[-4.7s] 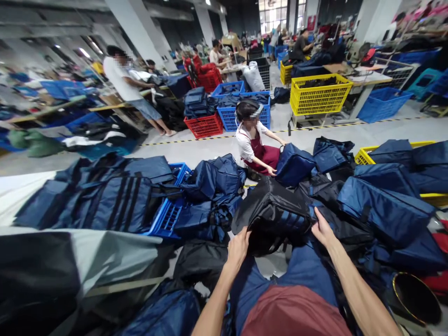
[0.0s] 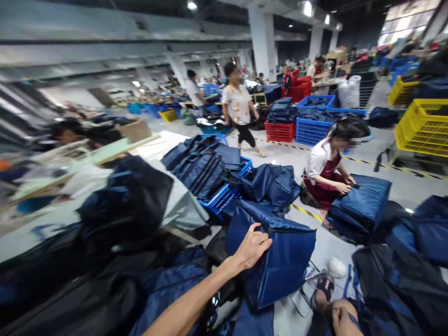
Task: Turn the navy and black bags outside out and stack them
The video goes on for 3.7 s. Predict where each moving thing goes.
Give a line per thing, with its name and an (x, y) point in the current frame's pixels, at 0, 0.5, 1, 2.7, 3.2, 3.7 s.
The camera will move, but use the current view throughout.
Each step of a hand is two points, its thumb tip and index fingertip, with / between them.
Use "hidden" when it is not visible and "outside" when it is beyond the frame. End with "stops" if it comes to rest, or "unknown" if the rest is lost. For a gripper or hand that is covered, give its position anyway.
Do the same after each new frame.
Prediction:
navy-lined black bag with reflective strip: (273, 254) outside outside outside outside outside
left hand: (270, 239)/(261, 249) outside outside/(175, 306) outside outside outside

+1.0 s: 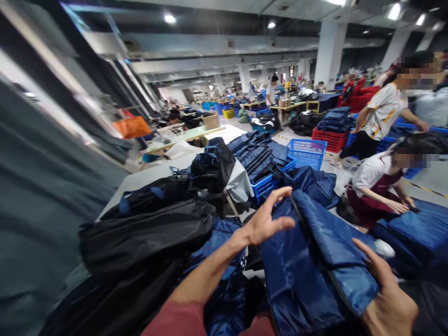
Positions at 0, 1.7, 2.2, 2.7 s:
navy-lined black bag with reflective strip: (318, 266) (345, 289) (343, 271) outside
left hand: (295, 224)/(291, 190) (297, 275)/(330, 276) (310, 270)/(348, 266) (370, 310)/(425, 321)

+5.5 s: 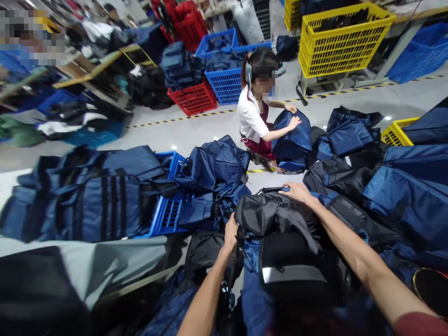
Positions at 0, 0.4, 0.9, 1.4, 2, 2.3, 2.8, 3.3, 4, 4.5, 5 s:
left hand: (240, 213)/(239, 212) (277, 225)/(262, 192) (268, 221)/(260, 215) (271, 234)/(267, 220) (270, 231)/(267, 219) (270, 233)/(266, 222) (272, 236)/(266, 223) (271, 237)/(263, 223) stops
right hand: (281, 192)/(282, 187) (296, 212)/(294, 190) (293, 230)/(295, 195) (291, 224)/(296, 204) (329, 241)/(334, 224) (323, 235)/(332, 221) (321, 237)/(328, 223) (319, 237)/(325, 224) stops

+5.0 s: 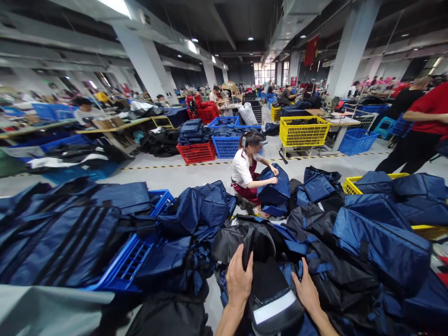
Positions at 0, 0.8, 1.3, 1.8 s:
right hand: (296, 270)/(303, 258) (295, 271)/(303, 260) (299, 251)/(310, 251) (310, 247)/(308, 251)

